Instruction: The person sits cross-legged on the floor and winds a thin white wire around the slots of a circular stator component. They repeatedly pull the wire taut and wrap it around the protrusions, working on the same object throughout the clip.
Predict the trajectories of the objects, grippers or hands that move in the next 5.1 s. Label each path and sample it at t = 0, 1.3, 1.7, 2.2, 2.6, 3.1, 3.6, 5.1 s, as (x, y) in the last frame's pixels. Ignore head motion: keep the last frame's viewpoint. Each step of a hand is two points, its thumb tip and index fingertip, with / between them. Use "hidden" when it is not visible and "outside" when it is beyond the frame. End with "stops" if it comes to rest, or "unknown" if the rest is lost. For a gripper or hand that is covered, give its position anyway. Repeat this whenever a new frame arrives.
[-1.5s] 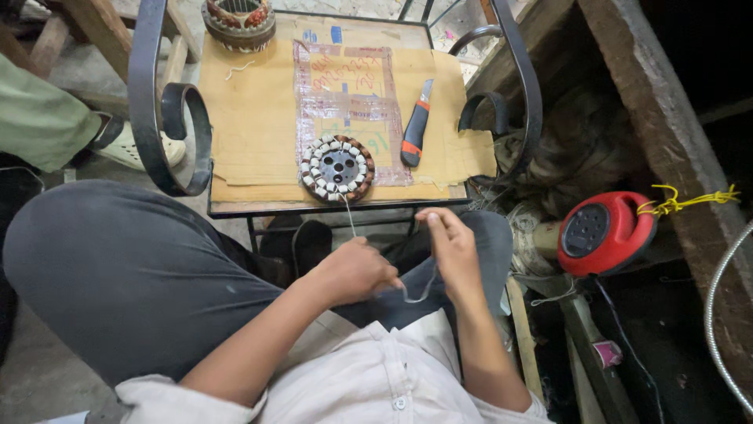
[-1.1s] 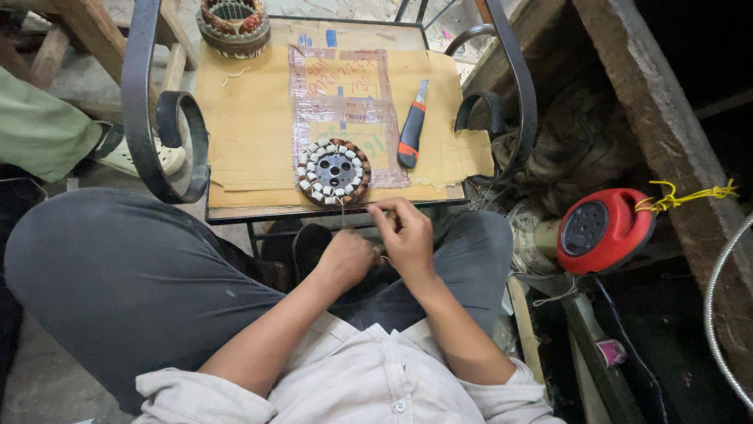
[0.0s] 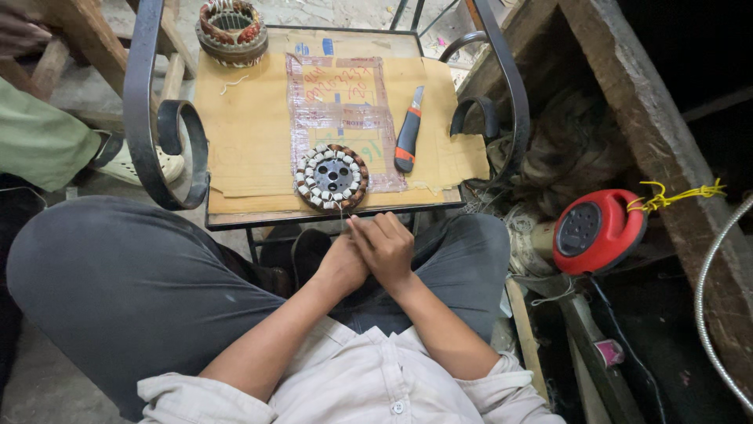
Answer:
left hand: (366, 259)/(365, 259) (365, 264)/(363, 264) (364, 265)/(361, 269) (365, 263)/(367, 252) (369, 259)/(378, 242) (369, 258)/(374, 242) (370, 258)/(375, 240) (355, 287)/(341, 275)
right hand: (353, 223)/(357, 218) (358, 230)/(356, 216) (358, 233)/(355, 222) (348, 230)/(345, 222) (340, 224)/(343, 206) (341, 226)/(337, 210) (344, 223)/(344, 199) (350, 222)/(359, 225)

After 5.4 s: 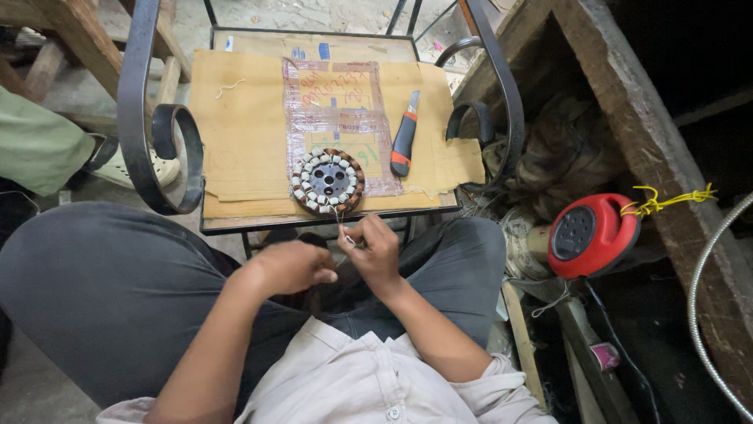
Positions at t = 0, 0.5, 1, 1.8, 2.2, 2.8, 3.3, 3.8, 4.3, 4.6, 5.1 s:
thin white wire: (344, 231) (341, 222) (344, 230) (347, 250) (370, 287) (376, 279) (372, 269) (337, 238) (350, 230) stops
left hand: (333, 277)/(325, 270) (333, 208)/(334, 196) (346, 203)/(351, 193) (393, 324)/(395, 323) (377, 261)/(380, 256) (352, 261)/(358, 259) (356, 265)/(359, 262) (340, 265)/(339, 271) (346, 296)/(345, 278) (322, 206)/(322, 197) (335, 210)/(338, 207)
right hand: (339, 229)/(352, 235) (341, 227)/(352, 230) (345, 233)/(349, 226) (341, 256)/(349, 220) (394, 343)/(383, 349) (448, 293)/(432, 297) (388, 264)/(380, 248) (373, 229)/(374, 225) (365, 237)/(369, 231) stops

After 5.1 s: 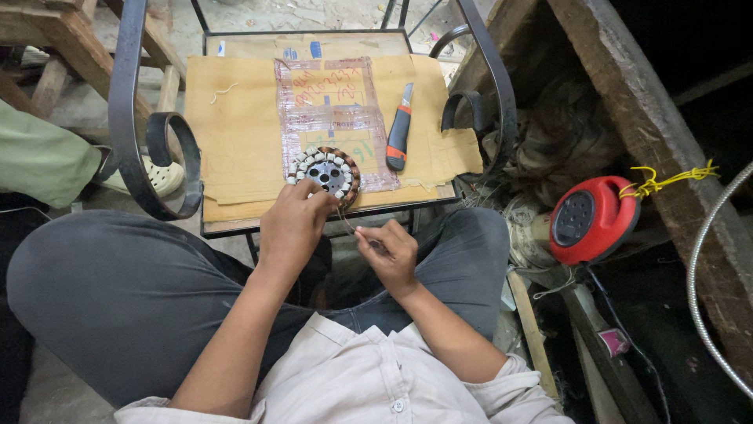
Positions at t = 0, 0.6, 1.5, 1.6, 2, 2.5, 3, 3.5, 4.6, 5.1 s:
thin white wire: (348, 225) (347, 222) (342, 219) (342, 220) (339, 218) (351, 229) (425, 287) (357, 252) (352, 234) (348, 222)
left hand: (331, 208)/(333, 204) (338, 208)/(328, 204) (336, 208)/(332, 199) (336, 208)/(331, 198) (333, 200)/(332, 194) (390, 297)/(409, 283) (365, 259)/(366, 252) (355, 257)/(348, 253) (339, 213)/(334, 208) (339, 214)/(329, 206)
right hand: (360, 235)/(361, 228) (352, 234)/(356, 230) (343, 231)/(351, 234) (344, 231)/(350, 232) (343, 225)/(347, 218) (378, 274)/(379, 248) (504, 285)/(483, 285) (373, 222)/(370, 221) (368, 226)/(371, 219) (366, 228)/(361, 223)

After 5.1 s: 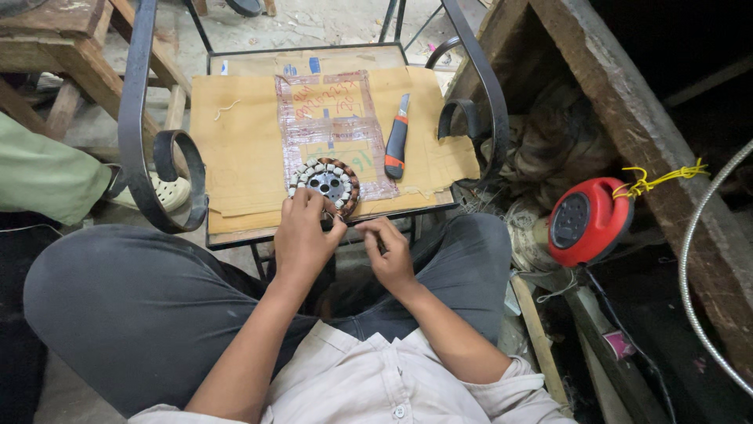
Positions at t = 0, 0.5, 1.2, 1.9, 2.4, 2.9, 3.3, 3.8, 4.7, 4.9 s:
thin white wire: (347, 227) (336, 222) (341, 248) (347, 238) (346, 235) (343, 234) (343, 231) (348, 229) (351, 240) (351, 239)
left hand: (338, 220)/(328, 213) (331, 226)/(326, 206) (390, 378)/(382, 398) outside outside outside outside/(360, 422) (352, 278)/(348, 279) (344, 219)/(335, 211) (343, 221)/(336, 211)
right hand: (365, 233)/(360, 228) (342, 226)/(349, 220) (344, 261)/(345, 255) (355, 251)/(354, 247) (357, 244)/(354, 239) (355, 243)/(352, 238) (362, 241)/(353, 234) (368, 231)/(369, 224) (361, 249)/(367, 248) (362, 250)/(369, 248)

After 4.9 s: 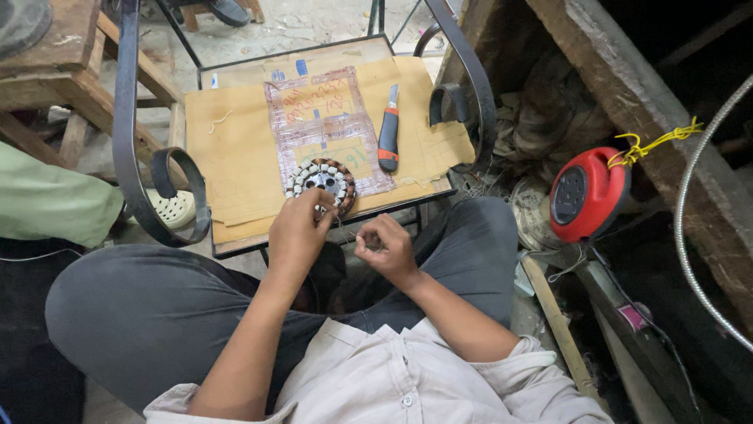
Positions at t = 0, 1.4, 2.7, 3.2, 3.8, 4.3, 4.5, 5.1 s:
thin white wire: (346, 230) (346, 231) (339, 228) (337, 219) (343, 223) (361, 258) (388, 261) (386, 262)
left hand: (336, 213)/(328, 203) (334, 219)/(328, 204) (334, 219)/(324, 210) (336, 214)/(326, 202) (330, 189)/(323, 190) (369, 237)/(374, 227) (338, 212)/(342, 191) (333, 214)/(336, 210)
right hand: (359, 239)/(365, 237) (360, 239)/(367, 238) (339, 237)/(351, 243) (338, 230)/(345, 232) (346, 232)/(352, 231) (383, 263)/(372, 262) (493, 294)/(481, 313) (480, 284)/(472, 300)

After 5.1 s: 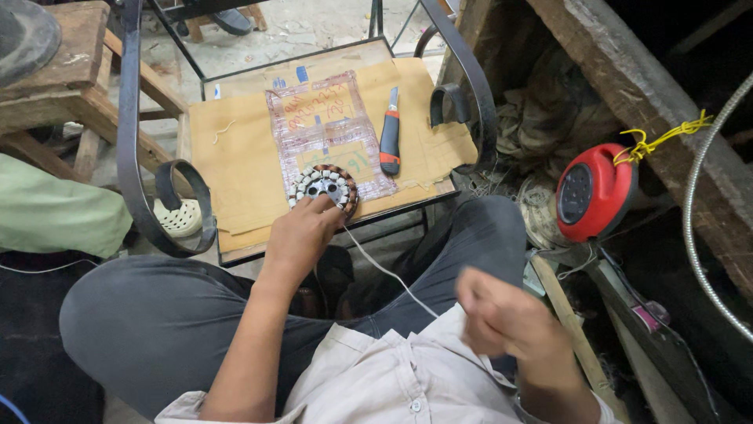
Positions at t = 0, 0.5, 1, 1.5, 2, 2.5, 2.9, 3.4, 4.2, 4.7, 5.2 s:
thin white wire: (388, 272) (347, 231) (345, 244) (346, 241) (347, 238) (347, 237) (346, 235) (345, 229) (348, 227) (355, 237) (385, 272)
left hand: (334, 224)/(337, 220) (337, 243)/(341, 241) (343, 275)/(337, 272) (344, 290)/(334, 281) (344, 290)/(335, 283) (346, 291)/(334, 284) (334, 255)/(326, 250) (327, 215)/(324, 212) (330, 200)/(331, 196) (359, 259)/(361, 250) (335, 221)/(333, 216)
right hand: (484, 294)/(476, 310) (358, 231)/(361, 229) (357, 241)/(365, 248) (358, 241)/(368, 250) (357, 242)/(367, 251) (356, 240)/(365, 250) (350, 237)/(358, 243) (348, 239)/(356, 242) (360, 231)/(365, 229) (400, 277)/(383, 279) (475, 271)/(478, 303)

